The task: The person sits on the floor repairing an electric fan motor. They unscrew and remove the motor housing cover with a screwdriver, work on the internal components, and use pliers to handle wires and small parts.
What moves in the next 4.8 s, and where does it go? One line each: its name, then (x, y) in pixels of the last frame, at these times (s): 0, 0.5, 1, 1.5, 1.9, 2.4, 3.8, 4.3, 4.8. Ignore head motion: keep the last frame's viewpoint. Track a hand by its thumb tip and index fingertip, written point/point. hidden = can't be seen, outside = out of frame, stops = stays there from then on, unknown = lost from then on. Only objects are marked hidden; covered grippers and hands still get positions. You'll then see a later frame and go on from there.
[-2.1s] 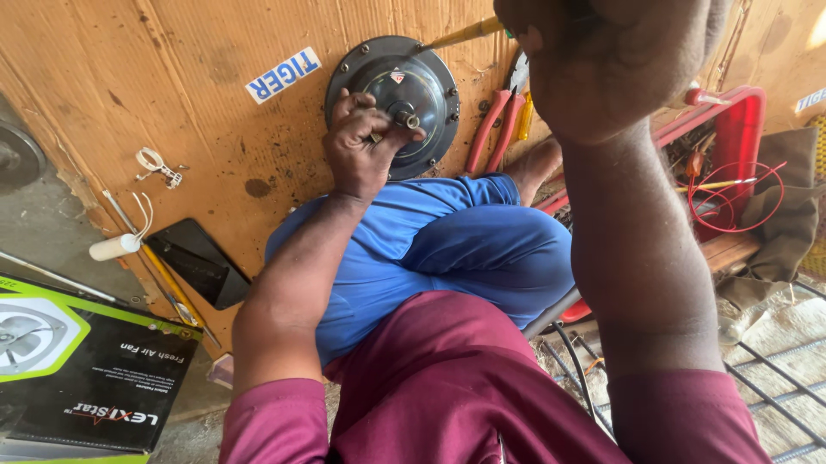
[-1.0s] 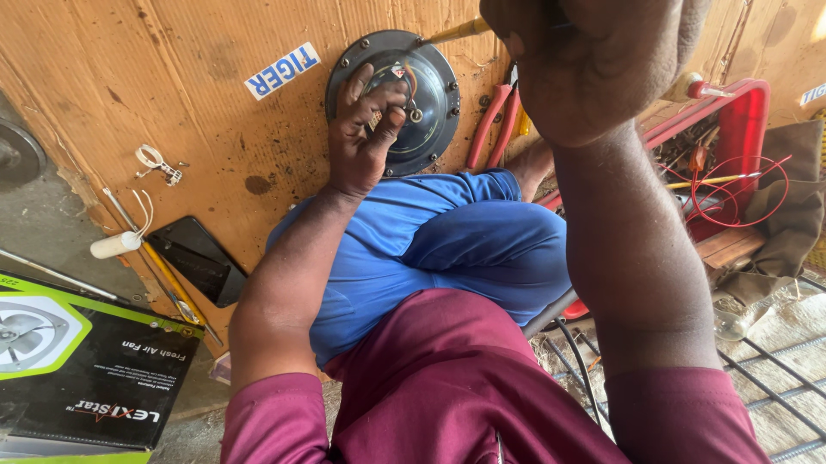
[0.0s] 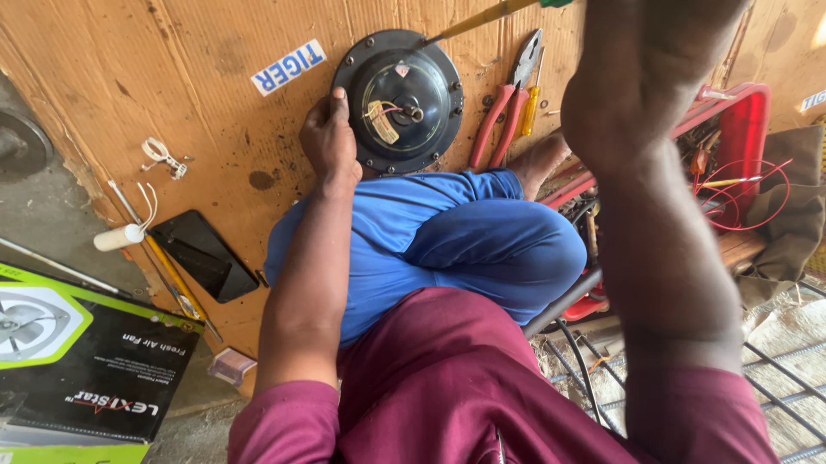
round black fan motor: (398, 101) (399, 100) (400, 98) (400, 99) (402, 100) (401, 101) (405, 99) (405, 99) (425, 91)
long yellow screwdriver with green handle: (506, 9) (638, 147) (611, 176) (603, 170) (594, 185) (545, 226) (538, 237) (537, 235) (528, 241)
left hand: (338, 88)/(343, 90) (346, 113)/(348, 113) (340, 78)/(344, 76) (342, 82)/(347, 80) (360, 92)/(356, 87) (367, 90)/(354, 76) (373, 85)/(363, 69) (374, 87)/(366, 71) (407, 65)/(390, 30)
right hand: outside (722, 165)/(767, 139) (659, 195)/(769, 196) (653, 186)/(758, 183) (642, 204)/(719, 208) (606, 266)/(599, 277) (573, 290)/(577, 271) (572, 288)/(577, 268) (554, 307)/(561, 277)

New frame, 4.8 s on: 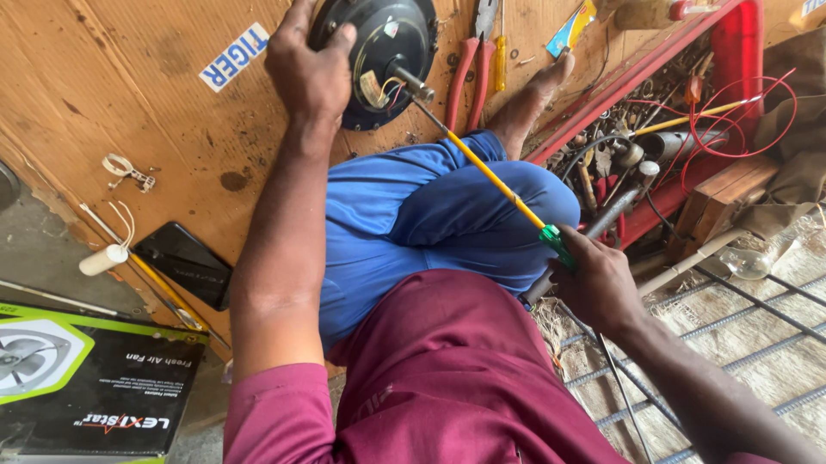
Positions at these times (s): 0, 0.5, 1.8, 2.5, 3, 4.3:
long yellow screwdriver with green handle: (516, 200) (498, 213) (497, 198) (498, 200) (497, 201) (502, 193)
left hand: (353, 28)/outside (390, 41)/(324, 7) (373, 36)/outside (373, 37)/outside (376, 37)/(316, 3) (381, 39)/(326, 12)
right hand: (552, 264)/(556, 232) (550, 310)/(540, 294) (528, 250)/(529, 220) (525, 250)/(525, 221) (526, 252)/(525, 224) (543, 251)/(535, 231)

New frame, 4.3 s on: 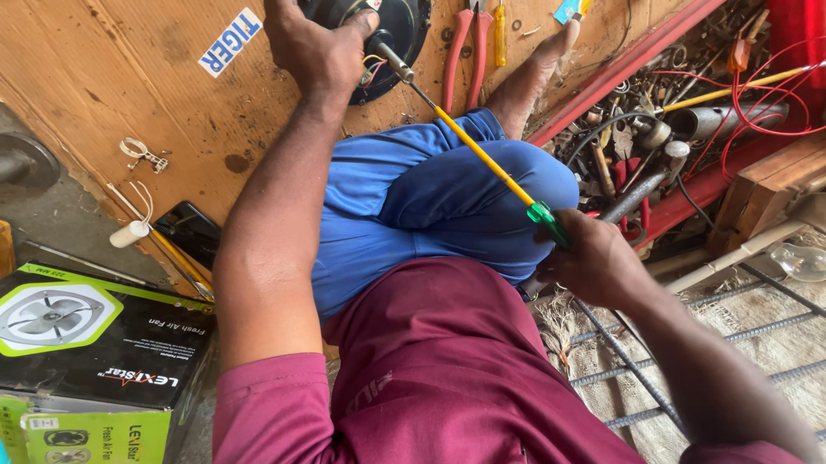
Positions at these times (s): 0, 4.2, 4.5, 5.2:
round black fan motor: (374, 31) hidden (377, 13) (341, 25)
long yellow screwdriver with green handle: (507, 180) (492, 167) (505, 157) outside
right hand: (552, 248)/(545, 224) (561, 321)/(537, 279) (538, 277)/(526, 241) (517, 1)/outside

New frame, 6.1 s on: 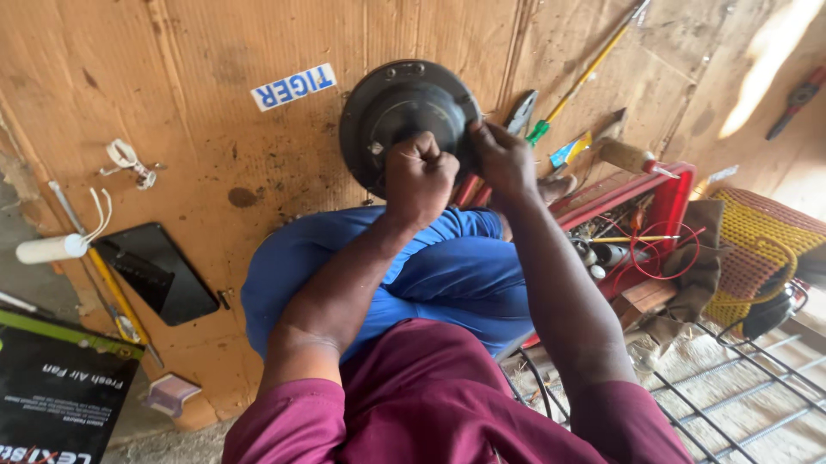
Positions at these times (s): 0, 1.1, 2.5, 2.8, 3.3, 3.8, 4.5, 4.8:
round black fan motor: (410, 125) (484, 179) (374, 114) (379, 117) (381, 121) (381, 122) (378, 123) (376, 126)
long yellow screwdriver with green handle: (578, 82) (544, 106) (604, 201) (601, 199) (592, 198) (585, 197) (570, 208) (566, 210)
left hand: (447, 156)/(433, 172) outside (325, 121)/(321, 110) (330, 120)/(329, 111) (331, 119)/(327, 121) (333, 119)/(322, 125) (330, 120)/(319, 123) (326, 121)/(316, 128)
right hand: (476, 127)/(467, 129) (508, 139)/(514, 133) (669, 217)/(675, 205) (658, 204)/(684, 212) (646, 207)/(685, 216) (634, 208)/(694, 219) (706, 251)/(678, 246) (703, 260)/(674, 253)

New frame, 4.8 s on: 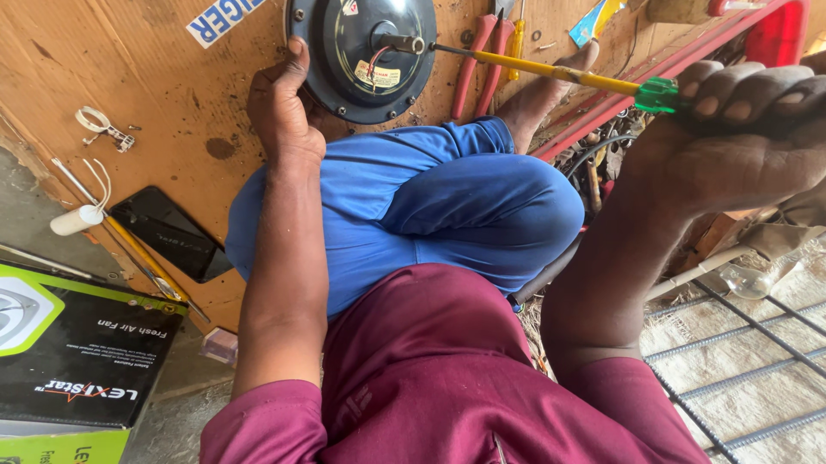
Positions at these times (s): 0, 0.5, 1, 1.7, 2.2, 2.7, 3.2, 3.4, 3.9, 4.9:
round black fan motor: (363, 45) (358, 46) (359, 46) (356, 46) (354, 46) (353, 47) (354, 47) (355, 47) (362, 27) (394, 26)
long yellow screwdriver with green handle: (596, 81) (592, 82) (593, 82) (589, 79) (591, 78) (593, 81) (594, 82) (594, 80) (621, 56) (574, 28)
left hand: (296, 45)/(294, 59) (293, 47)/(291, 60) (292, 45)/(291, 59) (289, 46)/(288, 60) (288, 48)/(290, 58) (289, 52)/(287, 62) (287, 51)/(287, 59) (289, 51)/(287, 60) (296, 32)/(302, 32) (361, 57)/(329, 37)
right hand: outside/(782, 110) (825, 110)/(765, 119) outside/(759, 122) outside/(754, 117) (825, 99)/(760, 117) (825, 105)/(761, 120) (825, 131)/(755, 133) (812, 138)/(751, 138) (785, 65)/(770, 85) (461, 47)/(469, 32)

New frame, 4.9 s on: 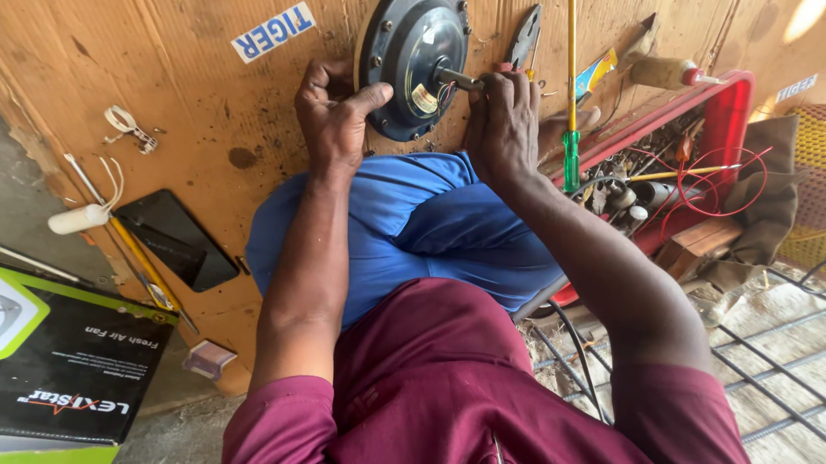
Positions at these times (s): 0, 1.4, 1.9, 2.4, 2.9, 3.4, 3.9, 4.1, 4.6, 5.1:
round black fan motor: (413, 64) (397, 67) (389, 70) stops
long yellow screwdriver with green handle: (572, 85) (571, 96) (572, 92) (760, 74) (636, 108) (615, 111) (613, 108) (610, 110) (603, 114) (604, 113)
left hand: (385, 89)/(358, 69) (351, 70)/(332, 60) (337, 66)/(336, 62) (338, 76)/(339, 68) (330, 60)/(333, 65) stops
right hand: (473, 90)/(482, 78) (569, 132)/(591, 131) (569, 162)/(581, 161) (775, 140)/(778, 127) (717, 124)/(764, 115) (684, 137)/(787, 110) (676, 134)/(776, 102) (669, 133)/(767, 104) (661, 131)/(751, 114) (673, 127)/(753, 99)

